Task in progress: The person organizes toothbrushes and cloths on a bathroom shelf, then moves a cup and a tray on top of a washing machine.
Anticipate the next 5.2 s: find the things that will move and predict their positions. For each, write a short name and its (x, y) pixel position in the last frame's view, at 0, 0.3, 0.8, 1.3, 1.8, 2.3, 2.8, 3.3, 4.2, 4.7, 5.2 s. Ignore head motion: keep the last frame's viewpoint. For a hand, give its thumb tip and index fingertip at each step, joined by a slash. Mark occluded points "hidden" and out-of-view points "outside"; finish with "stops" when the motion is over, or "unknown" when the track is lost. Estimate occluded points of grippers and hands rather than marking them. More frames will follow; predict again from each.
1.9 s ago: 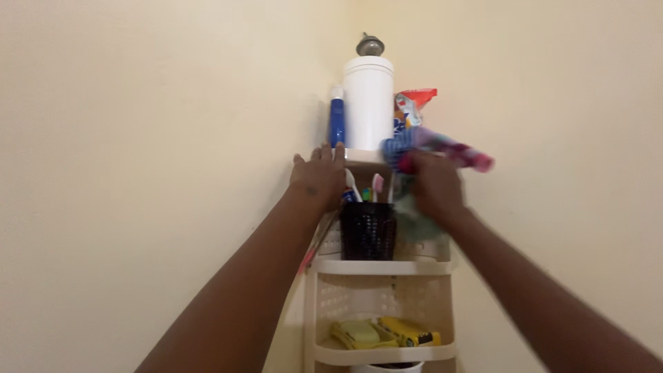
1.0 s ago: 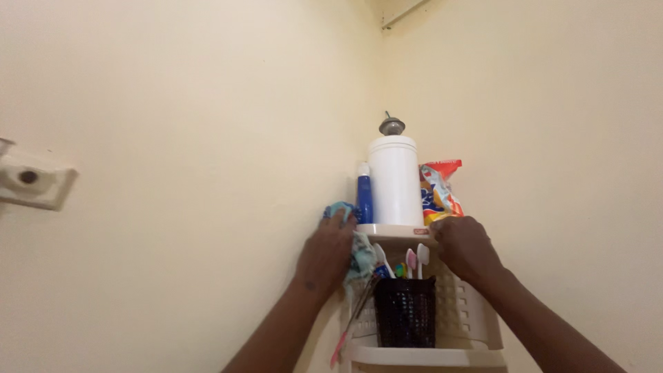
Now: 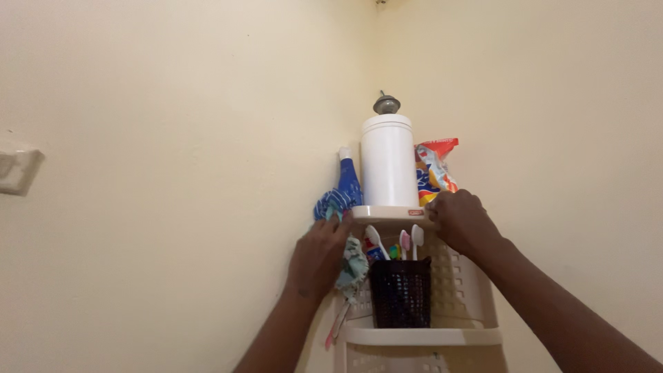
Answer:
multicolored striped cloth: (342, 233) (344, 250) (342, 298) (424, 243) (463, 346) (535, 372) (430, 355) (420, 350) outside outside outside
left hand: (332, 240)/(346, 212) (333, 253)/(346, 213) (326, 286)/(339, 248) (424, 253)/(422, 226) outside/(397, 326) outside/(392, 333) outside/(395, 335) outside/(395, 346) outside/(395, 339) outside/(398, 347) outside/(420, 357)
right hand: (430, 213)/(438, 216) (433, 214)/(436, 214) (439, 214)/(440, 213) (420, 229)/(409, 211) (436, 364)/(432, 329) outside/(506, 353) outside/(428, 356) outside/(421, 347) outside outside outside

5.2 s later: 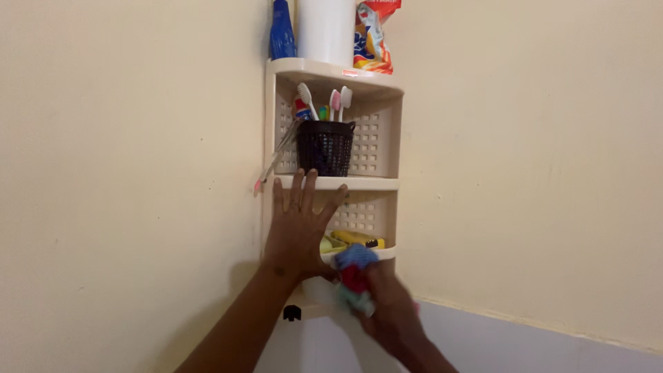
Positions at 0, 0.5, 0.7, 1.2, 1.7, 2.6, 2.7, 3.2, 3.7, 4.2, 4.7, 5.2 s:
multicolored striped cloth: (355, 277) (369, 272) (401, 273) (400, 243) (321, 172) (320, 177) (311, 179) (299, 219) (339, 178) (339, 144) (363, 150) (360, 171)
black mesh toothbrush basket: (325, 148) (325, 148) (325, 148) (325, 148) (325, 148) (325, 148) (325, 148) (319, 138) (305, 125) (321, 152) (316, 141) (313, 140)
bunch of toothbrushes: (327, 103) (327, 103) (327, 103) (327, 103) (327, 103) (327, 103) (327, 103) (279, 144) (320, 135) (308, 136) (307, 154) (297, 141)
pink-tipped metal tongue cleaners: (276, 157) (276, 157) (276, 157) (276, 157) (276, 157) (282, 124) (278, 128) (270, 187) (263, 241) (258, 239) (262, 217) (257, 233)
left hand: (341, 283)/(343, 185) (336, 286)/(340, 190) (336, 283)/(341, 189) (331, 273)/(332, 181) (292, 202)/(300, 182) (284, 136)/(291, 129) (280, 161)/(290, 154) (286, 171)/(274, 161) (317, 144)/(284, 145) (305, 146)/(284, 143) (291, 160)/(278, 147) (319, 146)/(274, 141)
right hand: (357, 302)/(367, 266) (362, 291)/(373, 260) (389, 289)/(398, 263) (389, 230)/(396, 226) (332, 199)/(328, 173) (267, 193)/(256, 166) (252, 203)/(248, 172) (265, 243)/(248, 222) (315, 155)/(312, 148) (310, 120)/(328, 99) (326, 142)/(327, 132) (327, 163)/(327, 146)

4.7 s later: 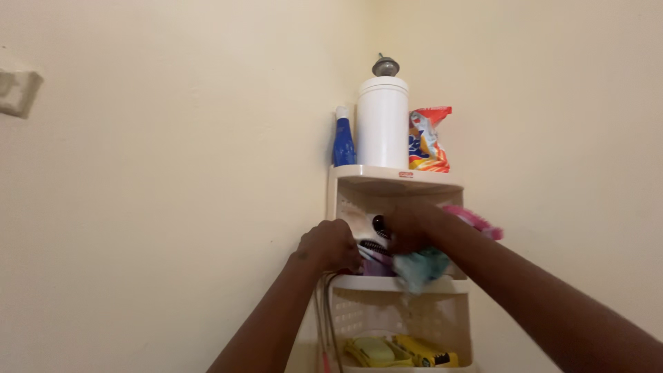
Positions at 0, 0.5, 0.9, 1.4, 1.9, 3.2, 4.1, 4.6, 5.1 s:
multicolored striped cloth: (430, 257) (428, 279) (429, 279) (421, 283) (423, 277) (407, 257) (423, 257) (419, 260) (414, 258)
black mesh toothbrush basket: (378, 243) (376, 242) (373, 242) (373, 244) (379, 242) (363, 246) (375, 248) stops
bunch of toothbrushes: (368, 254) (359, 242) (360, 253) (364, 261) (368, 255) (347, 164) hidden hidden hidden
pink-tipped metal tongue cleaners: (325, 323) (321, 344) (323, 338) (321, 347) (332, 341) (310, 205) hidden hidden hidden
left hand: (358, 268)/(345, 253) (387, 257)/(342, 250) (353, 236)/(335, 230) (367, 273)/(342, 255) (352, 270)/(349, 251) (369, 190)/(368, 182) (408, 210)/(431, 198) (406, 214)/(436, 200) (394, 203)/(410, 184)
right hand: (391, 248)/(391, 237) (393, 270)/(391, 251) (392, 271)/(387, 260) (392, 270)/(386, 259) (402, 263)/(400, 249) (397, 225)/(384, 219) (405, 222)/(396, 220) (405, 221)/(402, 213) (403, 217)/(402, 222)

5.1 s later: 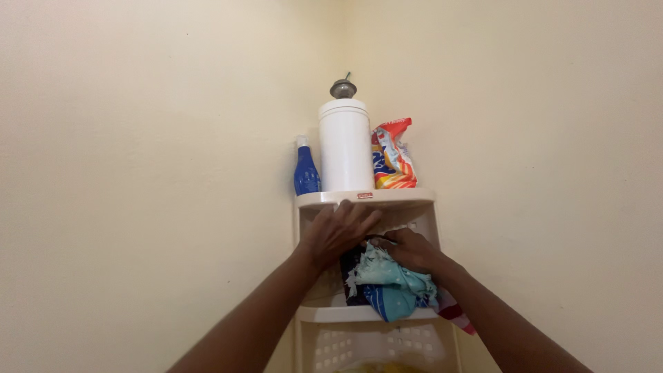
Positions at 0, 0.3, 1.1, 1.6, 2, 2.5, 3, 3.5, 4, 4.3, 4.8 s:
multicolored striped cloth: (394, 285) (376, 285) (414, 247) (346, 318) (397, 309) (339, 311) (452, 309) (146, 160) (49, 122) outside outside
black mesh toothbrush basket: (354, 274) (359, 272) (332, 285) (290, 297) (241, 302) stops
bunch of toothbrushes: hidden (341, 223) (328, 231) stops
left hand: (359, 229)/(373, 208) (346, 254)/(351, 225) (340, 256)/(340, 254) (331, 267)/(322, 274) (318, 296)/(316, 296) (306, 321)/(307, 302) (328, 332)/(329, 305) (111, 112)/(138, 72) outside outside outside
right hand: (375, 243)/(380, 246) (363, 245)/(375, 249) (401, 223)/(430, 219) (311, 318)/(327, 303) (400, 341)/(373, 306) (327, 336)/(316, 309) (426, 280)/(435, 276) (250, 141)/(237, 130) (62, 58)/(79, 74) outside/(5, 74) outside

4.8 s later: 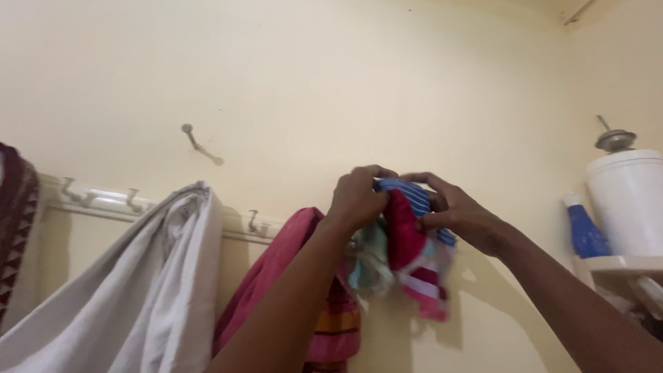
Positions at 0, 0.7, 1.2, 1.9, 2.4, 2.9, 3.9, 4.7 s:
multicolored striped cloth: (402, 240) (410, 239) (364, 289) (377, 289) (377, 289) hidden hidden hidden
left hand: (385, 199)/(393, 178) (395, 202)/(388, 206) (360, 225)/(358, 230) (469, 263)/(456, 235) (642, 317)/(585, 279) outside unknown
right hand: (415, 223)/(403, 189) (420, 195)/(416, 180) (391, 266)/(378, 240) (446, 269)/(452, 251) (590, 320)/(592, 288) outside unknown

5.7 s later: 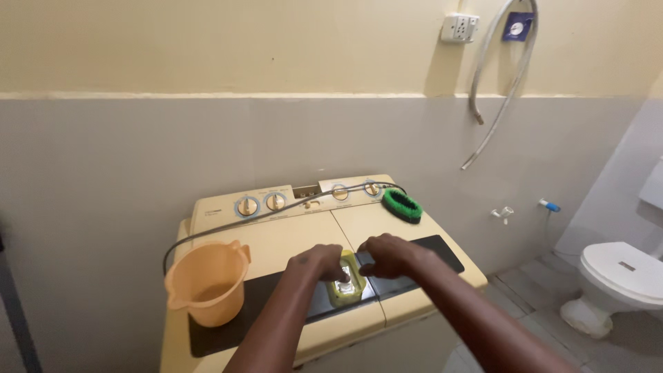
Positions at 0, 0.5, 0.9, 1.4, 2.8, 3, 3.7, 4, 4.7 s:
yellow-green soap tray: (345, 280) (345, 280) (342, 228) (309, 177) outside outside hidden hidden hidden
orange plastic mug: (210, 283) (210, 283) (210, 283) (210, 283) (113, 259) (16, 291) hidden hidden hidden
left hand: (346, 281)/(336, 263) (327, 254)/(318, 239) (327, 232)/(314, 226) (285, 191)/(280, 190) outside outside unknown
right hand: (363, 274)/(359, 255) (360, 248)/(356, 232) (345, 212)/(343, 213) (319, 164)/(318, 167) (129, 260)/(119, 244) (38, 300)/(36, 275) unknown

